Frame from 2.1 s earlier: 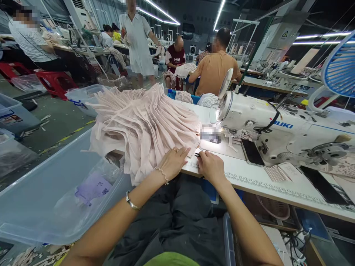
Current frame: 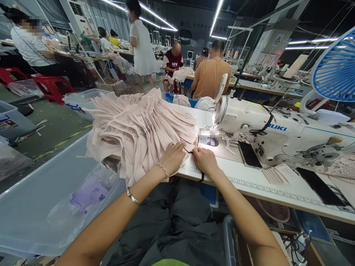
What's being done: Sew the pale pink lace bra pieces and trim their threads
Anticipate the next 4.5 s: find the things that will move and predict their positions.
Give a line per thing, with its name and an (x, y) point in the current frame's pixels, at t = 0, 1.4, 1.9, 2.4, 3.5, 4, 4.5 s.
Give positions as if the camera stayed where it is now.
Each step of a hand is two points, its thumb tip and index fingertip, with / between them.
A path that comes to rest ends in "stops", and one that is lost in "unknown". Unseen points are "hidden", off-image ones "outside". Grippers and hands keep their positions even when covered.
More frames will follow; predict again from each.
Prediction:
small black and red thread snips: (192, 152) (192, 144) (192, 143) (193, 142) (198, 146) stops
left hand: (179, 154)/(183, 156) (182, 148)/(185, 149) (184, 143)/(187, 141) (185, 146)/(186, 149) (181, 152)/(183, 154) (178, 152)/(185, 154) (180, 146)/(184, 142)
right hand: (195, 153)/(195, 154) (197, 145)/(195, 146) (197, 143)/(196, 144) (197, 144)/(196, 144) (199, 147)/(201, 148) (193, 148)/(191, 149) (196, 148)/(197, 145)

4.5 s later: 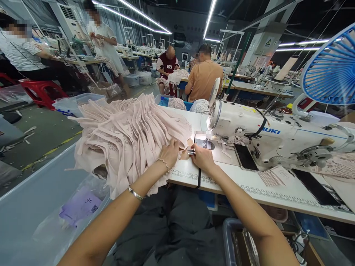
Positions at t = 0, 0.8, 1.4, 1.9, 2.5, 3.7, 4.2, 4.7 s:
stack of pale pink lace bra pieces: (131, 139) (131, 139) (131, 139) (131, 139) (131, 140) (136, 143) (148, 149) (147, 140)
small black and red thread snips: (192, 151) hidden hidden hidden (186, 144) hidden hidden hidden
left hand: (175, 152)/(179, 146) (176, 156)/(182, 152) (175, 156)/(182, 151) (175, 157)/(180, 148) (177, 156)/(178, 154) (121, 155)/(131, 152) unknown
right hand: (192, 153)/(193, 150) (185, 152)/(187, 156) (187, 150)/(189, 156) (189, 146)/(191, 153) (188, 145)/(188, 145) (159, 120)/(156, 121) (173, 163)/(165, 158) (159, 149)/(155, 143)

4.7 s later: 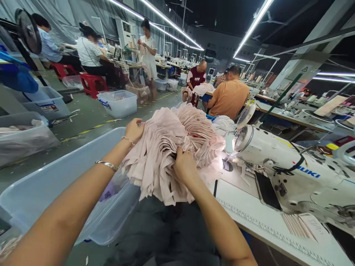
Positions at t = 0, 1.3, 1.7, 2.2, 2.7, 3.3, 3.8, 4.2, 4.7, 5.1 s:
small black and red thread snips: hidden (149, 208) (154, 204) (168, 205) (178, 202) (185, 202) (186, 199) (187, 197) (200, 194) (214, 188)
left hand: (144, 125)/(143, 121) (142, 191)/(140, 190) (142, 189)/(139, 188) (149, 188)/(149, 188) (171, 207)/(170, 207) (175, 189)/(180, 190) (180, 187)/(191, 183) (181, 188)/(192, 184) (178, 187)/(184, 187) (196, 194)/(199, 186)
right hand: (182, 158)/(179, 150) (148, 199)/(145, 211) (156, 202)/(154, 213) (171, 201)/(169, 210) (179, 196)/(178, 207) (187, 196)/(183, 203) (188, 197)/(185, 205) (189, 197)/(185, 205) (204, 198)/(203, 200) (215, 192)/(216, 193)

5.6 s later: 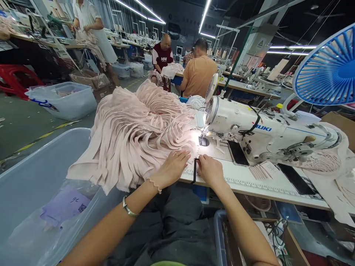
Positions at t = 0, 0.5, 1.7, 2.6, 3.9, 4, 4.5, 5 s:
small black and red thread snips: (197, 160) (198, 156) (177, 174) (182, 165) (170, 185) (173, 183) (167, 183) (189, 175)
left hand: (184, 164)/(189, 160) (188, 160)/(187, 163) (162, 183)/(164, 185) (174, 174)/(172, 176) (161, 194)/(153, 200) (159, 193)/(152, 200) (161, 195)/(155, 201) (167, 175)/(178, 170)
right hand: (199, 161)/(200, 162) (200, 157)/(201, 159) (180, 175)/(181, 178) (186, 165)/(185, 165) (177, 182)/(166, 172) (174, 182)/(169, 173) (170, 182)/(172, 184) (187, 175)/(187, 174)

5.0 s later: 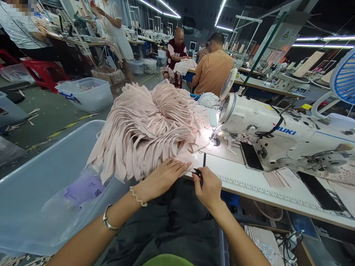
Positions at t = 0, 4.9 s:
stack of pale pink lace bra pieces: (150, 129) (167, 138)
left hand: (176, 172)/(186, 168) (157, 132)/(153, 122)
right hand: (196, 173)/(196, 173) (200, 132)/(191, 130)

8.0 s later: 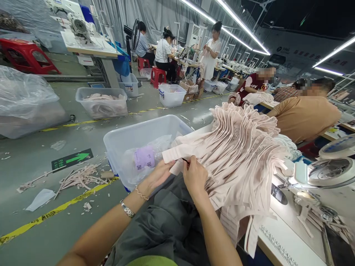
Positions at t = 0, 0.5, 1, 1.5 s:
left hand: (178, 161)/(180, 154) (170, 154)/(178, 150) (180, 166)/(182, 163) (174, 151)/(178, 147)

